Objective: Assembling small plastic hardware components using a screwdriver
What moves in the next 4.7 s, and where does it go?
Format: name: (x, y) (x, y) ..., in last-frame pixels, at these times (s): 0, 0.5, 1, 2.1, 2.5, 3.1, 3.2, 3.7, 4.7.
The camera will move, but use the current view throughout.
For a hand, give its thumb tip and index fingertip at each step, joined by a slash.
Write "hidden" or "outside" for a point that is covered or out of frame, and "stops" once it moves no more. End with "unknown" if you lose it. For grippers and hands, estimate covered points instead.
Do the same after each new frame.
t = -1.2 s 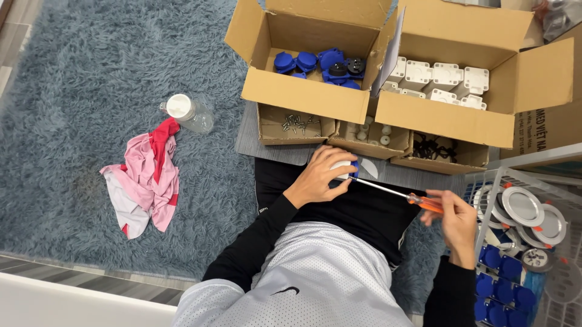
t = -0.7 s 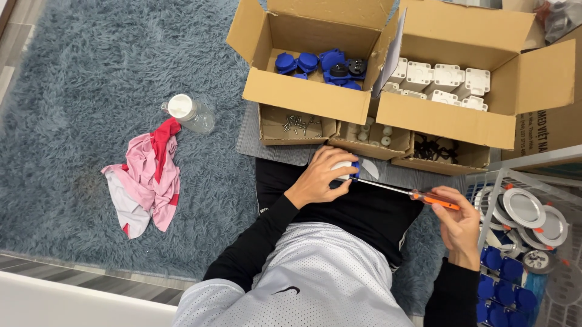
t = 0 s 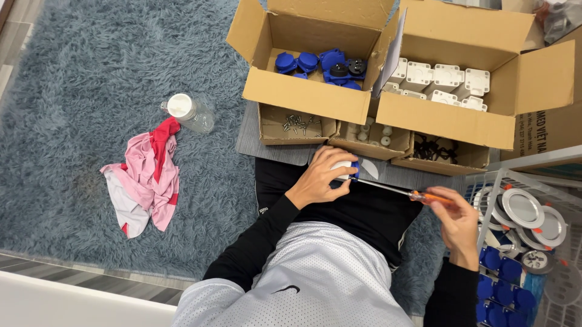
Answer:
orange-handled screwdriver: (405, 193) (405, 194) (405, 195) (404, 195) (405, 193) (406, 194) (407, 196) (412, 196) (420, 185)
left hand: (350, 180)/(356, 172) (348, 179)/(355, 173) (347, 179)/(354, 172) (347, 177)/(353, 172) (347, 177)/(354, 172) (350, 176)/(354, 172) (351, 176)/(354, 173) (354, 176)/(358, 172) (321, 144)/(312, 139)
right hand: (435, 201)/(432, 192) (431, 207)/(436, 197) (431, 201)/(432, 196) (435, 194)/(427, 193) (430, 203)/(434, 195) (436, 203)/(435, 200) (436, 206)/(436, 201) (441, 209)/(442, 204) (434, 195)/(442, 190)

